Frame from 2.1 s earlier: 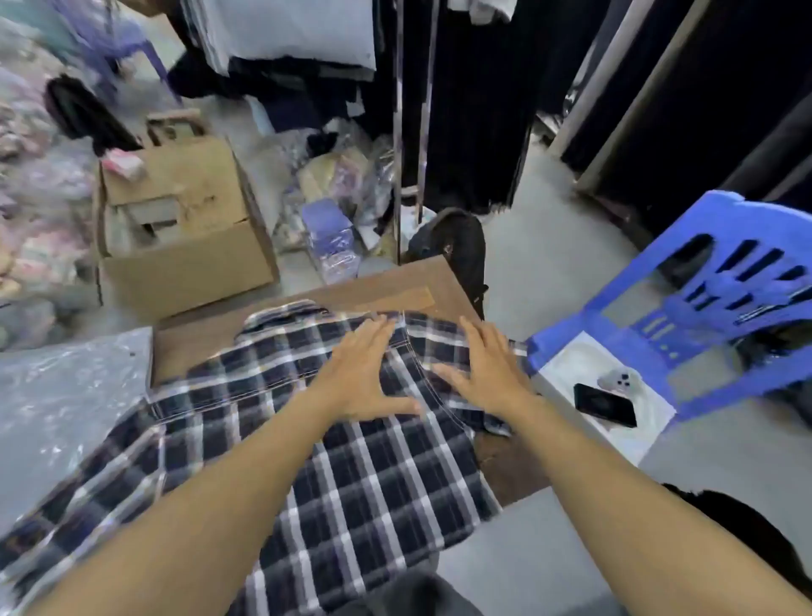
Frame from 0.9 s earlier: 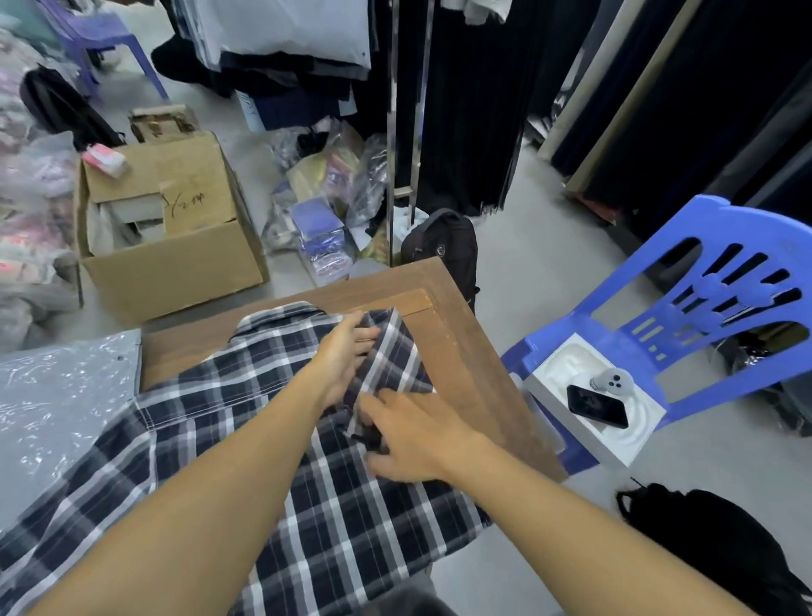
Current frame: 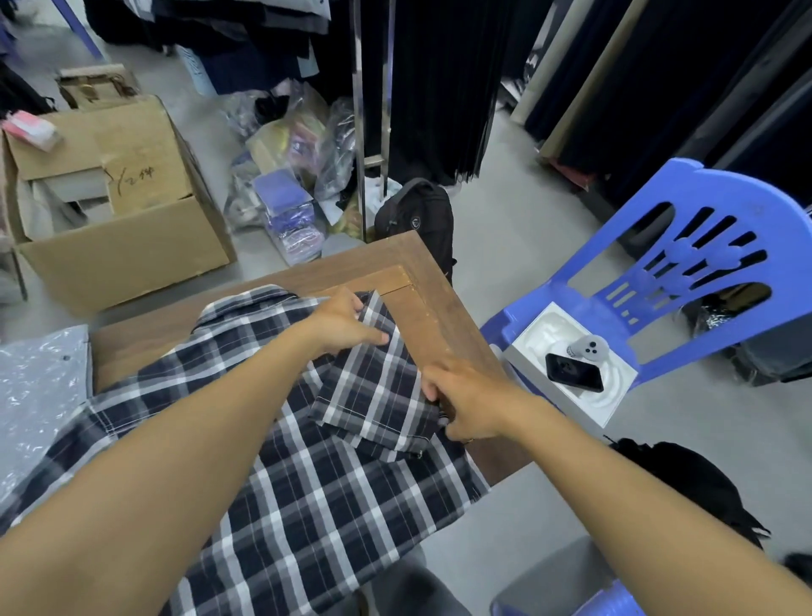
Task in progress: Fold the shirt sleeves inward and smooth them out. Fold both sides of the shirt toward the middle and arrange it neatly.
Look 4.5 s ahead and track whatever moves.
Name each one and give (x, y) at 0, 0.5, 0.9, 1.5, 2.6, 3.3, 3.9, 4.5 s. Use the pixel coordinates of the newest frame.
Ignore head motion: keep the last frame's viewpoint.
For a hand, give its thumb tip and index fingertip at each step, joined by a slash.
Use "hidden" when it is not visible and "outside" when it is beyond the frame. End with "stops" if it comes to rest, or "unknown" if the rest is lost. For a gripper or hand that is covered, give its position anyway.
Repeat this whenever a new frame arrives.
dark plaid shirt: (273, 451) (262, 467) (259, 473) (277, 447) (301, 411) (291, 424) (278, 432) (298, 426)
left hand: (388, 337)/(362, 308) (347, 378)/(346, 354) (340, 381)/(327, 351) (399, 358)/(385, 308) (173, 306)/(178, 312) (46, 479)/(3, 496) outside (275, 416)/(276, 406)
right hand: (450, 430)/(432, 402) (443, 431)/(442, 423) (428, 440)/(431, 437) (395, 457)/(409, 434) (383, 255)/(375, 255) (146, 350)/(129, 360) (146, 342)/(136, 351) (193, 342)/(199, 336)

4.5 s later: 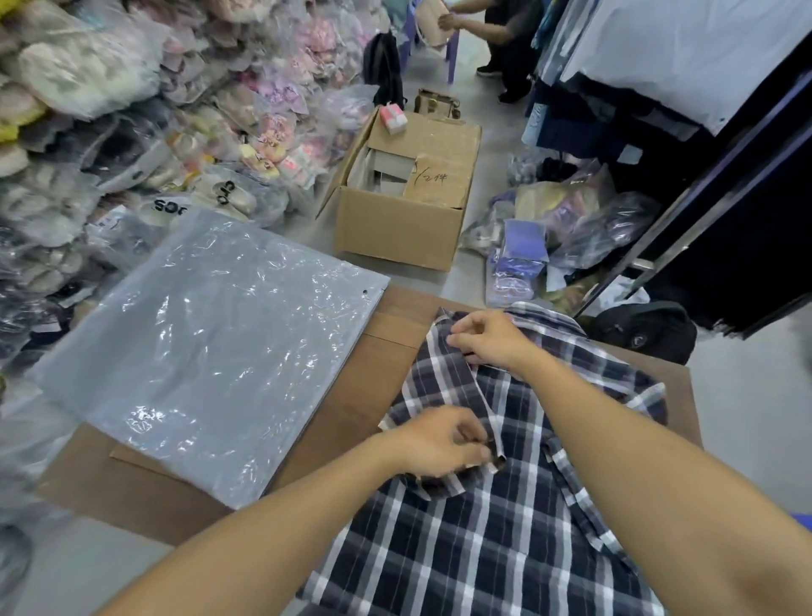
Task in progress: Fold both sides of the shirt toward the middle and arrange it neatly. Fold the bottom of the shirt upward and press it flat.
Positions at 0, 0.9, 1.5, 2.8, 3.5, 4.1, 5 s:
dark plaid shirt: (501, 476) (504, 495) (494, 496) (507, 451) (490, 523) (464, 522) (493, 480)
left hand: (491, 453)/(486, 440) (384, 457)/(382, 452) (467, 426)/(460, 334) (442, 271)/(440, 265) (331, 431)/(331, 410) (409, 347)/(386, 347) (442, 340)/(445, 338)
right hand: (449, 339)/(453, 337) (498, 443)/(484, 404) (499, 423)/(482, 392) (676, 355)/(669, 365) (703, 516)/(676, 520) (628, 421)/(615, 434) (646, 440)/(653, 433)

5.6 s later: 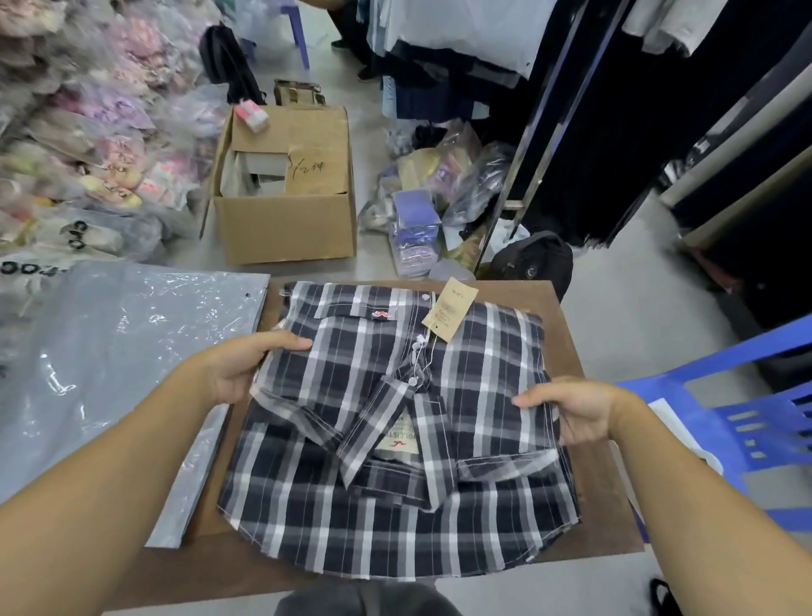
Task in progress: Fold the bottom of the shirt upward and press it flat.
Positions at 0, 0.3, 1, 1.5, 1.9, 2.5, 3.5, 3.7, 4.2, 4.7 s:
dark plaid shirt: (403, 425) (403, 402) (405, 359) (402, 348) (399, 362) (396, 391) (402, 385) (399, 381) (399, 381) (419, 385)
left hand: (319, 353)/(320, 356) (324, 339)/(326, 349) (315, 344)/(325, 354) (313, 319)/(325, 324) (311, 339)/(324, 349) (297, 274)/(284, 292) (415, 414)/(406, 314) (399, 311)/(369, 268) (396, 371)/(375, 288) (424, 421)/(416, 318)
right hand: (512, 415)/(497, 417) (482, 368)/(501, 365) (495, 336)/(505, 338) (505, 327)/(505, 336) (498, 335)/(504, 344) (492, 287)/(498, 296) (487, 343)/(517, 328) (456, 313)/(474, 273) (471, 315)/(490, 296) (510, 335)/(519, 326)

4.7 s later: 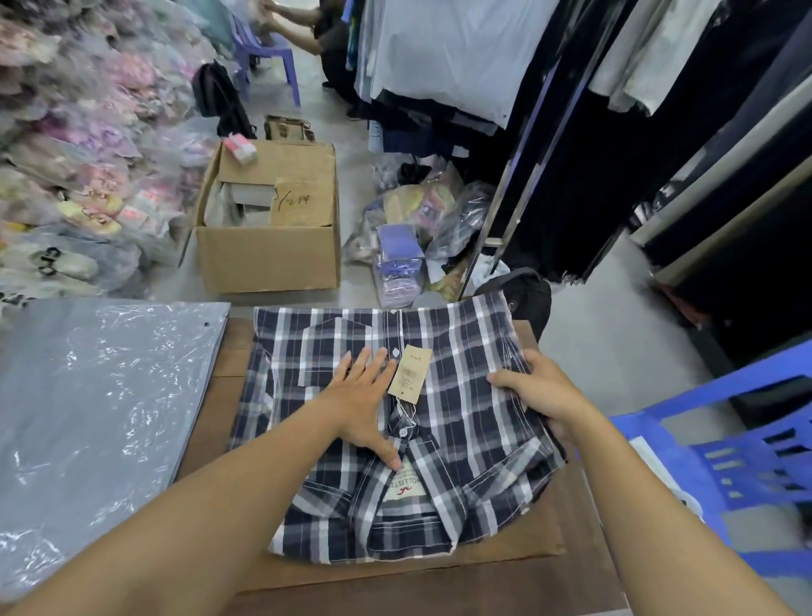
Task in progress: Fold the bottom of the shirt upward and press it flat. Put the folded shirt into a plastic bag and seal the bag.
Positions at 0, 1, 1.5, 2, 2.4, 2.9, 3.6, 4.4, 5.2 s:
dark plaid shirt: (396, 429) (319, 439) (327, 438) (327, 438) (327, 438) (327, 438) (402, 451) (379, 435) (379, 435)
translucent gray plastic zip bag: (95, 425) (95, 425) (95, 425) (95, 425) (95, 425) (95, 425) (95, 425) (81, 422) (119, 353)
left hand: (400, 467)/(395, 357) (270, 348)/(257, 337) (338, 357)/(332, 319) (338, 357)/(335, 321) (333, 356)/(333, 319) (317, 367)/(308, 330) (261, 392)/(256, 395) (202, 388)/(201, 399) (71, 257)/(87, 266)
right hand: (488, 378)/(497, 368) (240, 412)/(249, 395) (321, 410)/(347, 363) (321, 405)/(343, 362) (336, 356)/(355, 321) (362, 397)/(400, 377) (414, 403)/(403, 360) (209, 381)/(213, 393) (294, 365)/(304, 368)

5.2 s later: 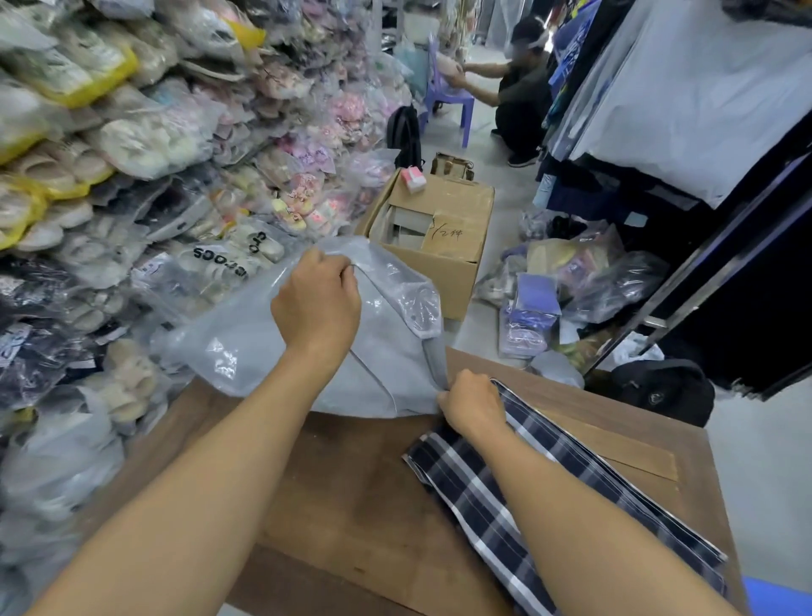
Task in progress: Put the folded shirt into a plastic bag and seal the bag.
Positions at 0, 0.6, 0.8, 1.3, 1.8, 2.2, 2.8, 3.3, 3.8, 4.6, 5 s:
dark plaid shirt: (565, 502) (565, 502) (548, 506) (490, 480) (474, 485) (489, 468) (465, 476) (416, 455) (366, 425) (326, 410) (381, 454)
translucent gray plastic zip bag: (317, 337) (298, 356) (291, 358) (296, 363) (286, 362) (283, 386) (268, 399) (306, 392) (311, 391) (349, 419) (384, 452)
left hand: (340, 263)/(343, 270) (359, 318)/(358, 325) (370, 347)/(369, 354) (386, 369)/(393, 373) (356, 346)/(357, 362) (383, 371)/(389, 378) (403, 398)/(402, 410) (432, 408)/(432, 417) (434, 401)/(432, 419) (488, 431)/(493, 433) (538, 374)/(542, 371)
right hand: (450, 394)/(456, 399) (443, 413)/(443, 416) (466, 425)/(447, 410) (410, 417)/(393, 410) (371, 435)/(371, 428) (386, 396)/(385, 388) (522, 417)/(552, 395) (487, 429)/(500, 423) (462, 457)/(487, 450) (533, 363)/(517, 383) (562, 378)/(556, 386)

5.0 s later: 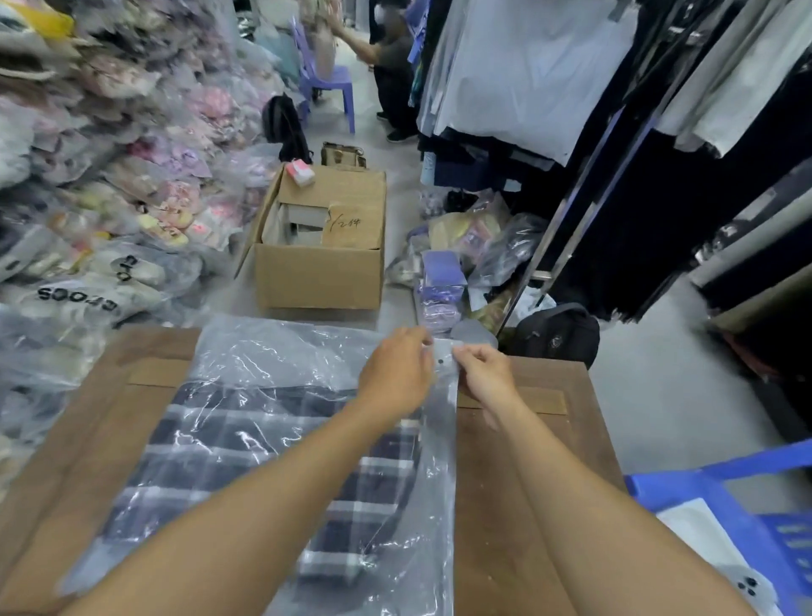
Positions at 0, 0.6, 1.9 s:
dark plaid shirt: (273, 476) (306, 456) (348, 454)
translucent gray plastic zip bag: (285, 470) (312, 456) (371, 451)
left hand: (425, 350)/(430, 347) (443, 314)/(444, 323) (382, 380)/(357, 354)
right hand: (453, 348)/(449, 357) (444, 379)/(449, 393) (455, 386)/(477, 367)

